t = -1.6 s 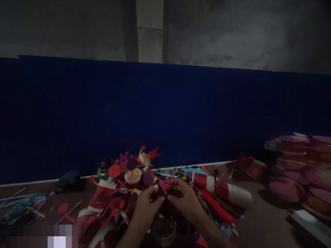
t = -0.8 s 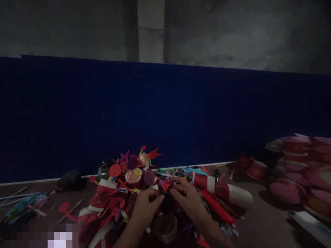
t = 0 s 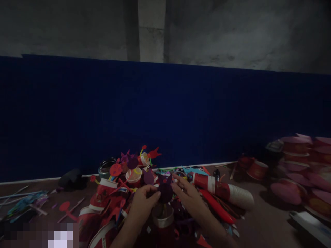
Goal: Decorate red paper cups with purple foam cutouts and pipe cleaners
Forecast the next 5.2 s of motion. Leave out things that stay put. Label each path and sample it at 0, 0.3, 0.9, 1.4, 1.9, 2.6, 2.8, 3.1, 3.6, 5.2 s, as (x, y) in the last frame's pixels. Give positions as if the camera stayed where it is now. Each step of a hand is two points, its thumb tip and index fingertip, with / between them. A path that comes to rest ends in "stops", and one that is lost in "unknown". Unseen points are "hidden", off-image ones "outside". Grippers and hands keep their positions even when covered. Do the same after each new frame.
red paper cup with purple foam cutout and green stems: (163, 215) (165, 213) (168, 214) (166, 217) (164, 195) (166, 188) (166, 188) (170, 177) (158, 183) hidden
left hand: (161, 191)/(160, 195) (161, 192)/(159, 192) (163, 193)/(161, 186) (166, 197)/(165, 195) (147, 178)/(146, 175) (149, 180)/(145, 178) (150, 179)/(145, 180) (143, 172)/(148, 171) (153, 182)/(154, 180) unknown
right hand: (173, 183)/(168, 180) (169, 202)/(166, 204) (171, 201)/(177, 210) (168, 216)/(175, 214) (187, 178)/(185, 172) (179, 196)/(176, 198) (180, 195)/(175, 197) (177, 186)/(173, 187) (163, 196)/(162, 199) (181, 238)/(177, 239)

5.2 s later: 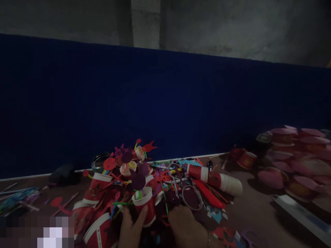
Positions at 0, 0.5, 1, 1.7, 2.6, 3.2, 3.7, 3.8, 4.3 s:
red paper cup with purple foam cutout and green stems: hidden hidden (145, 212) (139, 208) stops
thin roll of white tape: (192, 198) (192, 198) (190, 196) (189, 195) (178, 192) (176, 191) (175, 193) (176, 194) (183, 196)
small dark purple foam circle: hidden hidden (162, 213) (170, 200) (164, 199) (164, 199) (165, 198) (165, 197) (158, 189)
right hand: (175, 225)/(171, 225) (180, 222)/(176, 224) (170, 215)/(162, 218) (191, 201)/(188, 201) (177, 195)/(172, 196) (176, 196)/(170, 199) (173, 198)/(180, 209) (171, 199)/(179, 209) unknown

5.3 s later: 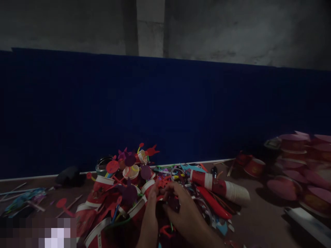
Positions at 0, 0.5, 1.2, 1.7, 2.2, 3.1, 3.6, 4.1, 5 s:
small dark purple foam circle: (162, 195) (169, 193) (166, 192) (167, 193) (167, 192) (166, 192) (166, 195) (171, 190) (169, 189)
left hand: (154, 189)/(158, 181) (159, 202)/(167, 197) (163, 196)/(164, 199) (163, 197)/(165, 199) (165, 196)/(166, 201) (161, 195)/(163, 197) (163, 199)/(165, 199) (158, 196)/(161, 196) (157, 193)/(156, 185)
right hand: (169, 204)/(163, 195) (171, 190)/(175, 181) (172, 191)/(169, 195) (172, 191)/(168, 185) (172, 190)/(171, 197) (172, 192)/(169, 194) (170, 197)/(165, 200) (176, 188)/(174, 195) (172, 188)/(172, 193)

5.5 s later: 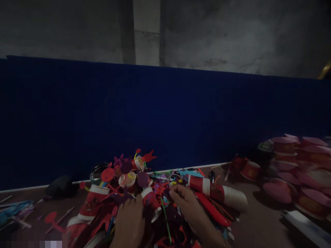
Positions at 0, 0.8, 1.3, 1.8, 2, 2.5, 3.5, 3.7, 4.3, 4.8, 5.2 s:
red paper cup with purple foam cutout and green stems: hidden (138, 210) (141, 208) (141, 206) (141, 206) (140, 206) (140, 204) (139, 205) (139, 220) (140, 230) (135, 225)
small dark purple foam circle: (168, 193) (165, 199) (167, 201) (168, 202) (169, 203) (166, 203) (167, 198) (166, 199) hidden hidden hidden
left hand: (134, 214)/(141, 204) (150, 219)/(160, 211) (153, 221)/(161, 217) (155, 226)/(164, 217) (155, 227)/(164, 217) (155, 216)/(164, 213) (153, 211)/(160, 210) (153, 210)/(159, 209) (151, 215)/(154, 211) (147, 213)/(150, 209) (159, 221)/(167, 210)
right hand: (169, 190)/(172, 198) (168, 197)/(170, 200) (170, 201)/(172, 198) (172, 204)/(170, 193) (174, 206)/(169, 194) (167, 205)/(168, 206) (169, 206)/(163, 207) (169, 204)/(163, 198) (177, 238)/(175, 237) (174, 247)/(171, 243) (178, 230)/(175, 232)

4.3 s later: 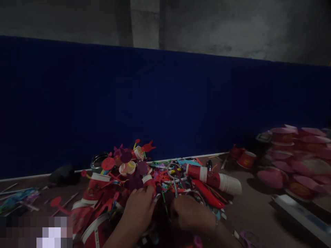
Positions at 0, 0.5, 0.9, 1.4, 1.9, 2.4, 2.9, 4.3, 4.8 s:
red paper cup with purple foam cutout and green stems: (139, 204) (140, 213) (134, 209) stops
thin roll of white tape: (193, 201) (193, 201) hidden hidden hidden (177, 192) (174, 191) (183, 186) (189, 193)
small dark purple foam circle: hidden hidden hidden (174, 202) (168, 198) (163, 196) (163, 194) (155, 187) (160, 188)
left hand: (150, 199)/(153, 196) (147, 198)/(150, 194) (158, 204)/(166, 195) (171, 202)/(172, 197) (170, 206)/(170, 186) (166, 198)/(170, 191) (166, 195)/(166, 198) (154, 183)/(157, 188) (155, 183)/(162, 189)
right hand: (175, 218)/(173, 217) (172, 225)/(169, 222) (175, 212)/(173, 213) (185, 200)/(183, 202) unknown

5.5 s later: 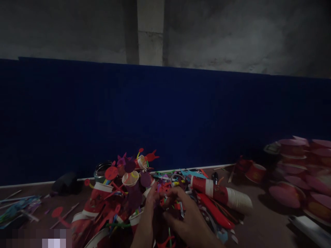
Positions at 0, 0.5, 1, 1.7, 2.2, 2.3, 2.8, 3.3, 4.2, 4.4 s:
small dark purple foam circle: (159, 196) (170, 201) (163, 197) (169, 201) (169, 203) (168, 201) (167, 199) (167, 201) stops
left hand: (151, 187)/(161, 184) (161, 213)/(168, 207) (160, 197)/(160, 200) (159, 209)/(166, 208) (157, 210)/(166, 210) (159, 208)/(164, 207) (161, 202)/(161, 209) (163, 205)/(162, 212) (167, 205)/(163, 212) (167, 206)/(165, 213)
right hand: (170, 212)/(165, 200) (170, 199)/(175, 187) (172, 196)/(174, 203) (171, 198)/(175, 190) (172, 197)/(175, 189) (175, 193)/(177, 191) (171, 202)/(172, 208) (171, 202)/(170, 205) (173, 194)/(172, 210) (169, 198)/(172, 210)

